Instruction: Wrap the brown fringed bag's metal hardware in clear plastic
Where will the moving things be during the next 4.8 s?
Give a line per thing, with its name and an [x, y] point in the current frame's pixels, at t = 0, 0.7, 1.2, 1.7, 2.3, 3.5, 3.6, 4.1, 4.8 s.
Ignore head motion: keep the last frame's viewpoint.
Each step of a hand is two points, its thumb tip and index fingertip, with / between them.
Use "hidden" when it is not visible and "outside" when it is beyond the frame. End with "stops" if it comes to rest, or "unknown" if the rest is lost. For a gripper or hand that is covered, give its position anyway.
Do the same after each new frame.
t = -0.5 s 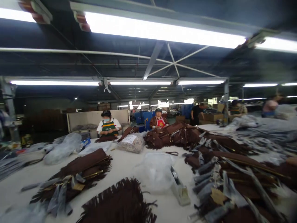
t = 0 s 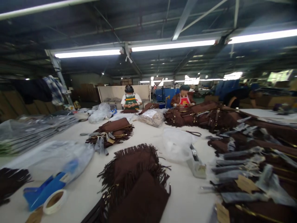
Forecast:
brown fringed bag: [137, 203] [135, 220] [135, 216] [133, 217] [131, 221] outside outside outside outside

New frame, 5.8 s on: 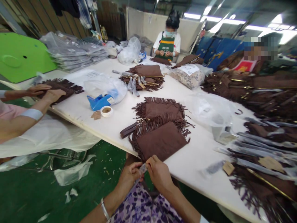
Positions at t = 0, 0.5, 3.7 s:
right hand: [149, 164]/[148, 166] [149, 164]/[148, 166] [202, 137]/[197, 133]

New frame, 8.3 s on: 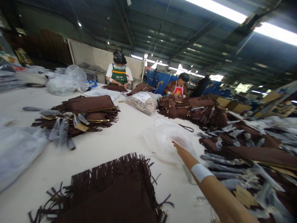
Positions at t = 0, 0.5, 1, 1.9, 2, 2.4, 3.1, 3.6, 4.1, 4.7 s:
small clear plastic sleeve: hidden [174, 145] [171, 149] [178, 192] [182, 197] [184, 206] outside outside hidden hidden

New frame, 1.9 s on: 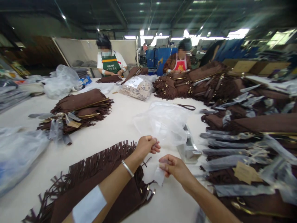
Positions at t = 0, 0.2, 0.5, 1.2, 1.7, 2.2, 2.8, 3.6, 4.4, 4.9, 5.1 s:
small clear plastic sleeve: [160, 175] [163, 179] [163, 187] outside outside hidden hidden hidden hidden outside outside
left hand: [157, 139]/[158, 144] [164, 129]/[165, 133] [161, 131]/[160, 128] outside unknown
right hand: [160, 164]/[160, 162] [163, 168]/[164, 167] [165, 174]/[164, 175] [146, 206]/[148, 190] outside unknown

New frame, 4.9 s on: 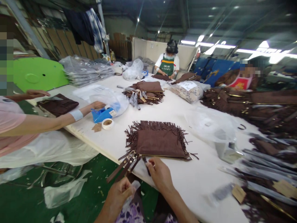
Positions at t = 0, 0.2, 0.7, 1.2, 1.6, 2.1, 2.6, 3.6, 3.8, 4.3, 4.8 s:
small clear plastic sleeve: [132, 190] [132, 189] [131, 188] [124, 194] [126, 190] [128, 188] [134, 181] [132, 181] [134, 179] [135, 177] [136, 176]
left hand: [134, 185]/[129, 191] [133, 174]/[131, 178] [135, 184]/[131, 188] [126, 189]/[123, 198] [128, 185]/[125, 194] [129, 184]/[127, 192] [136, 175]/[137, 182] [132, 175]/[135, 179] [133, 173]/[135, 177] [135, 172]/[135, 174] [136, 169]/[135, 168]
right hand: [151, 164]/[150, 165] [141, 160]/[142, 160] [135, 170]/[139, 175] [135, 171]/[138, 178] [135, 170]/[139, 177] [134, 172]/[139, 178] [138, 167]/[141, 176] [137, 164]/[140, 172] [138, 164]/[139, 170] [138, 163]/[140, 170] [141, 168]/[140, 172]

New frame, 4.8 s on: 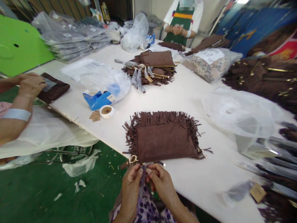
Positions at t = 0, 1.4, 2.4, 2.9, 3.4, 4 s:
small clear plastic sleeve: [143, 176] [143, 174] [143, 179] [144, 178] [147, 180] [148, 180]
left hand: [142, 169]/[141, 164] [143, 168]/[146, 167] [142, 171]/[145, 169] [144, 170]/[144, 168] [146, 171]/[147, 172] [148, 171]/[147, 170]

